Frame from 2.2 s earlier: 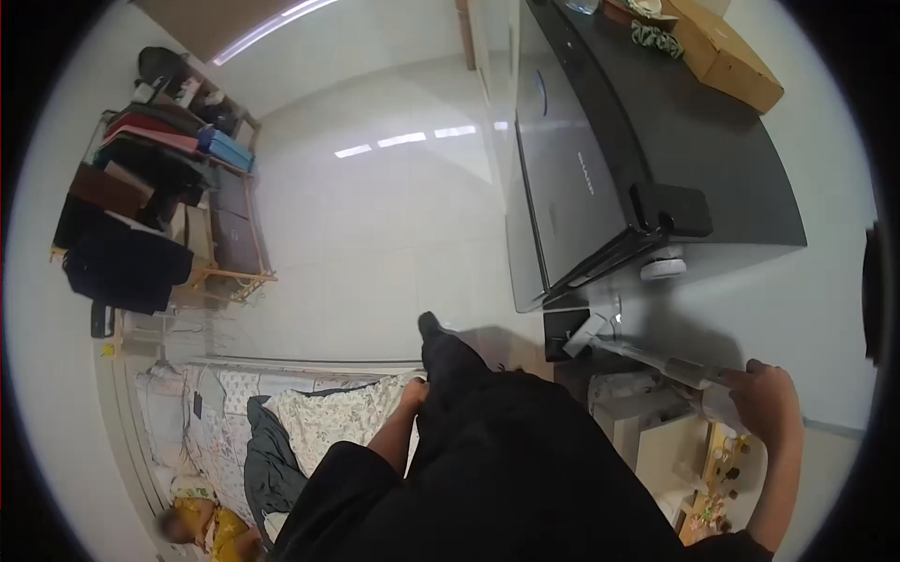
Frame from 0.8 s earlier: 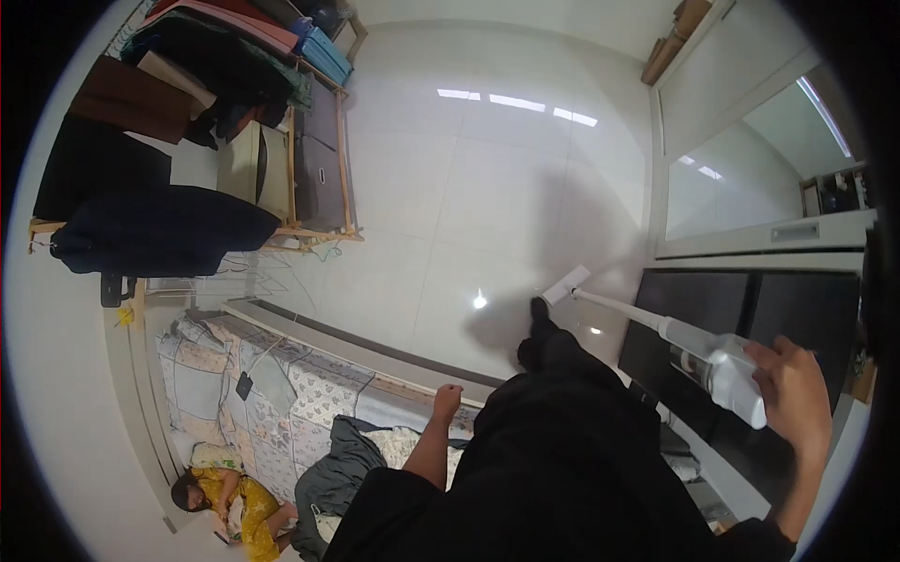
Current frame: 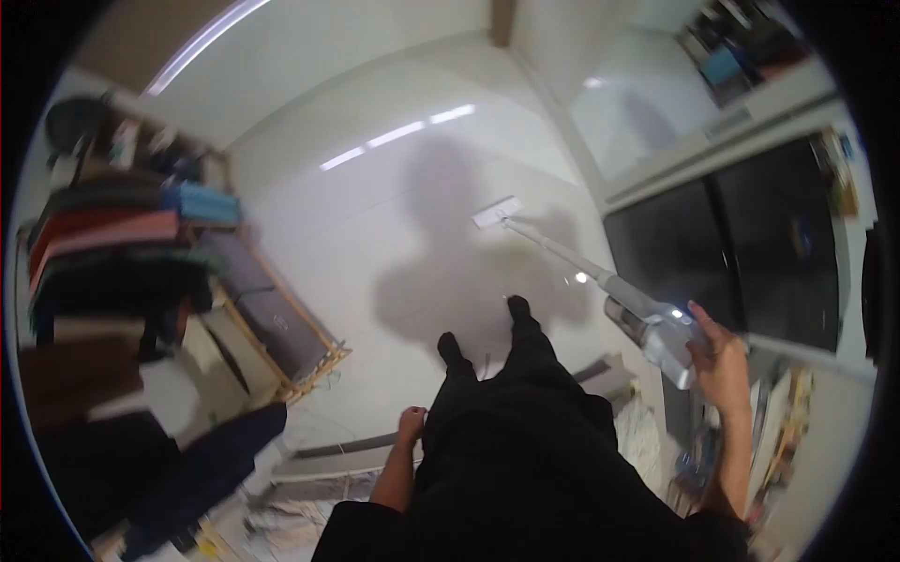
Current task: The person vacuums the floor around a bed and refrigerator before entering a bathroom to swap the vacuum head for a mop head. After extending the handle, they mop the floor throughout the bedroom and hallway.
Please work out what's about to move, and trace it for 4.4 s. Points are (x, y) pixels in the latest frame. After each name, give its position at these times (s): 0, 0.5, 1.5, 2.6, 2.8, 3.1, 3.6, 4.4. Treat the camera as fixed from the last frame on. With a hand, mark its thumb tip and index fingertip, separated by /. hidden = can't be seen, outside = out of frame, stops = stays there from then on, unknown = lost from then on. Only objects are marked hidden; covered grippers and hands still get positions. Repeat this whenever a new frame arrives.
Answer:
white stick vacuum cleaner: (619, 291) (613, 405) (614, 400) (652, 446) (646, 455) (629, 429) (551, 391) (426, 433)
left hand: (427, 415)/(423, 412) (401, 373)/(398, 376) (410, 382)/(406, 384) (449, 439)/(443, 440) (458, 442)/(452, 444) (456, 463)/(454, 463) (464, 491)/(464, 492) (464, 497)/(464, 499)
right hand: (696, 346)/(697, 305) (626, 477)/(647, 460) (619, 463)/(630, 454) (680, 493)/(685, 476) (678, 502)/(680, 485) (682, 480)/(673, 467) (630, 406)/(607, 404) (464, 441)/(458, 440)

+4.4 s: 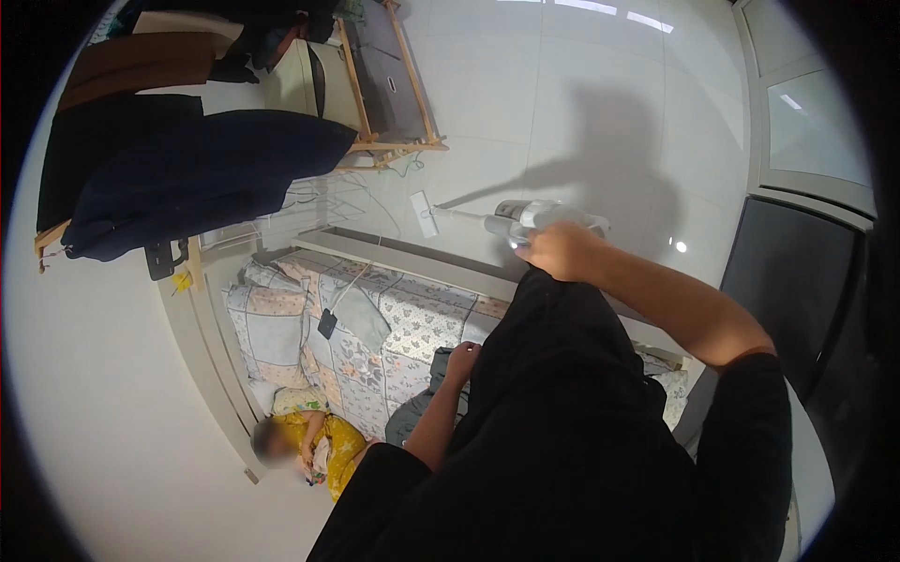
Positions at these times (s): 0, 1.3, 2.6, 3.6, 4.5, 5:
white stick vacuum cleaner: (503, 225) (665, 314) (540, 159) (727, 475) (789, 507) (804, 509)
left hand: (478, 344)/(475, 347) (483, 321)/(479, 324) (404, 196)/(403, 199) (566, 184)/(557, 179) (725, 243)/(714, 233) (710, 251)/(700, 242)
right hand: (540, 261)/(533, 256) (716, 399)/(705, 375) (576, 253)/(578, 204) outside unknown

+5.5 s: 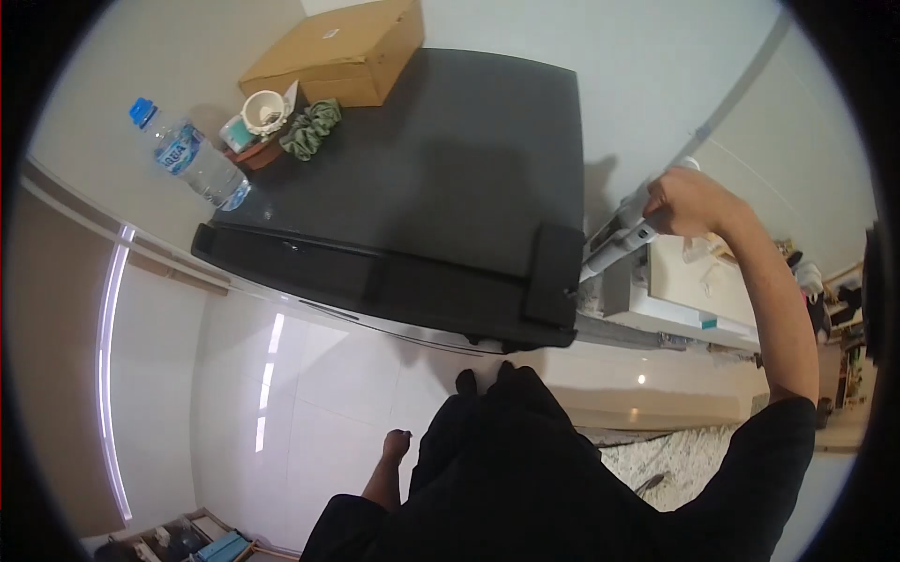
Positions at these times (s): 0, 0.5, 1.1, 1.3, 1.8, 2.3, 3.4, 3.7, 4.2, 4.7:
white stick vacuum cleaner: (616, 246) (623, 202) (612, 181) (610, 180) (609, 186) (637, 195) (674, 189) (674, 189) hidden hidden
left hand: (409, 432)/(408, 437) (459, 435)/(457, 436) (496, 431)/(495, 435) (498, 428)/(498, 433) (498, 417)/(497, 421) (503, 406)/(500, 413) (704, 335)/(691, 339) (755, 357)/(749, 353) (804, 362)/(801, 358) (813, 376)/(809, 371)
right hand: (670, 224)/(659, 220) (658, 178)/(649, 178) (637, 162)/(631, 163) (633, 156)/(627, 159) (634, 174)/(627, 173) (668, 197)/(666, 196) (772, 353)/(773, 357) (765, 377)/(764, 382) (776, 430)/(773, 437) (840, 431)/(840, 433)

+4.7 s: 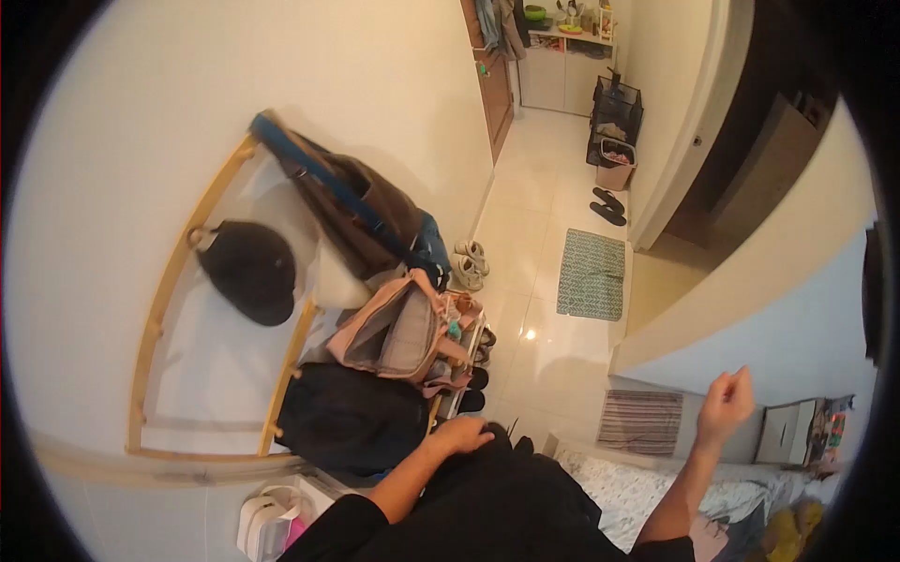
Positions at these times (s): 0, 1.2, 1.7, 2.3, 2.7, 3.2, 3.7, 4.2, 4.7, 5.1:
flat mop with white and steel handle: hidden hidden hidden (850, 323) (850, 323) (850, 323) (850, 323) (850, 323) (862, 356) (856, 326)
left hand: (492, 436)/(481, 428) outside outside (616, 128)/(614, 132) (697, 197)/(691, 201) (712, 192)/(705, 190) (763, 213)/(759, 213) (847, 291)/(845, 297) (864, 345)/(863, 350) (863, 313)/(861, 310)
right hand: (725, 375)/(725, 391) (704, 91)/(710, 95) (704, 103)/(707, 106) (770, 232)/(770, 241) (787, 217)/(792, 222) (805, 214)/(808, 220) (815, 249)/(815, 259) (856, 288)/(857, 296) (857, 301)/(858, 310) unknown

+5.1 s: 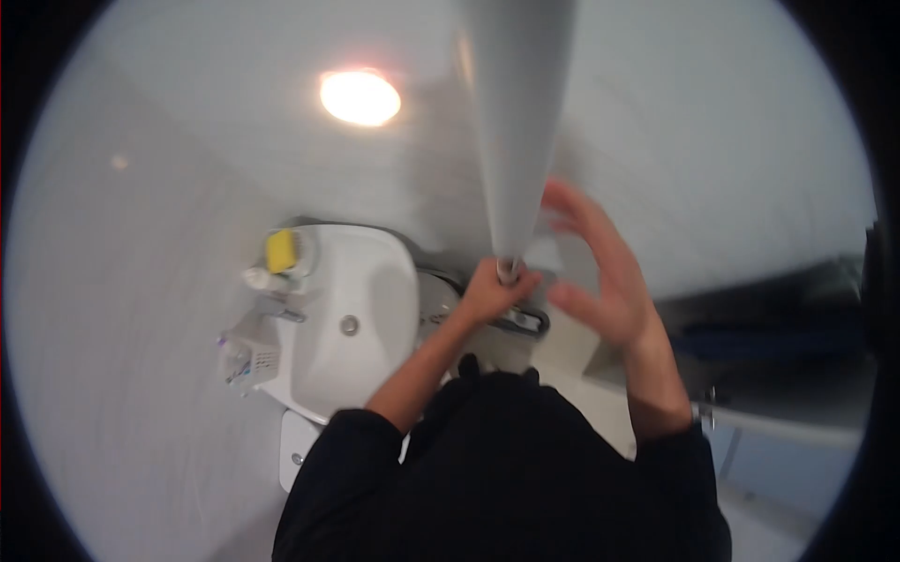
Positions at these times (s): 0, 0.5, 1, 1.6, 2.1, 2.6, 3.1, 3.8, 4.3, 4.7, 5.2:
flat mop with white and steel handle: (508, 264) (615, 266) (646, 277) (582, 298) (577, 299) (566, 307) (652, 277) (600, 291) (628, 304) (590, 289) (602, 245)
left hand: (537, 273)/(518, 291) (618, 277)/(591, 288) (635, 287)/(610, 295) (588, 305)/(581, 301) (583, 315)/(581, 309) (582, 326)/(585, 316) (659, 285)/(642, 288) (601, 301)/(600, 298) (626, 318)/(623, 307) (598, 298)/(590, 294) (617, 246)/(605, 254)
right hand: (549, 281)/(556, 183) (718, 189)/(706, 214) (830, 198)/(808, 216) (623, 259)/(634, 278) (610, 273)/(615, 278) (625, 298)/(630, 310) (809, 182)/(795, 194) (678, 236)/(689, 246) (760, 225)/(766, 236) (672, 236)/(679, 236) (574, 401)/(576, 373)

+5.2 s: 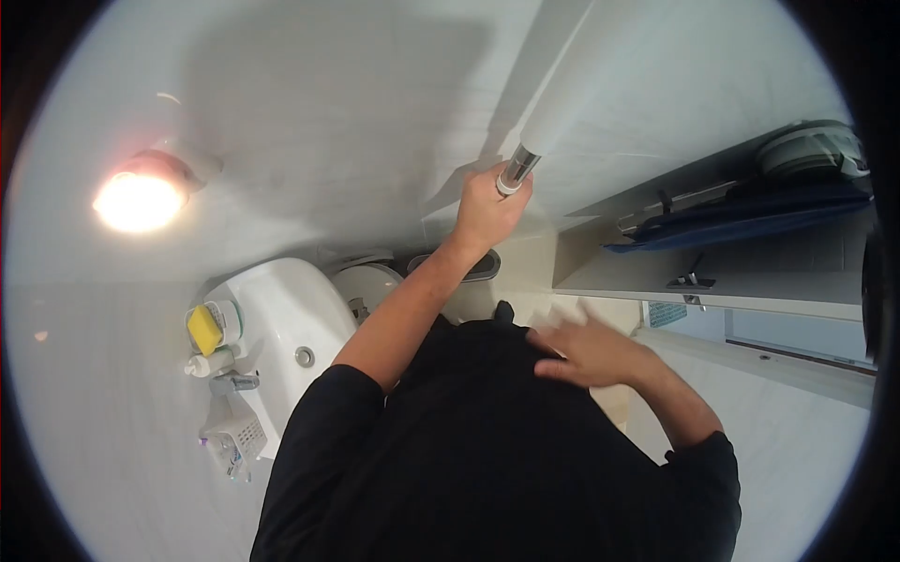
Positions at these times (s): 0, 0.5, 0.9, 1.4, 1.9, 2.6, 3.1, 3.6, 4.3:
flat mop with white and steel handle: (512, 177) (510, 181) (527, 191) (528, 218) (528, 232) (531, 263) (528, 288) (581, 289) (713, 415)
left hand: (528, 179)/(517, 193) (528, 181)/(514, 195) (542, 188)/(527, 205) (540, 220)/(526, 226) (551, 240)/(534, 242) (532, 254)/(522, 262) (540, 273)/(527, 276) (550, 262)/(535, 225) (599, 373)/(602, 339)
right hand: (542, 372)/(535, 332) (544, 492)/(458, 450) (482, 527)/(410, 518) (536, 426)/(492, 401) (614, 339)/(610, 241) (654, 207)/(666, 230) (614, 298)/(647, 301) (643, 188)/(650, 215) (810, 493)/(812, 476)

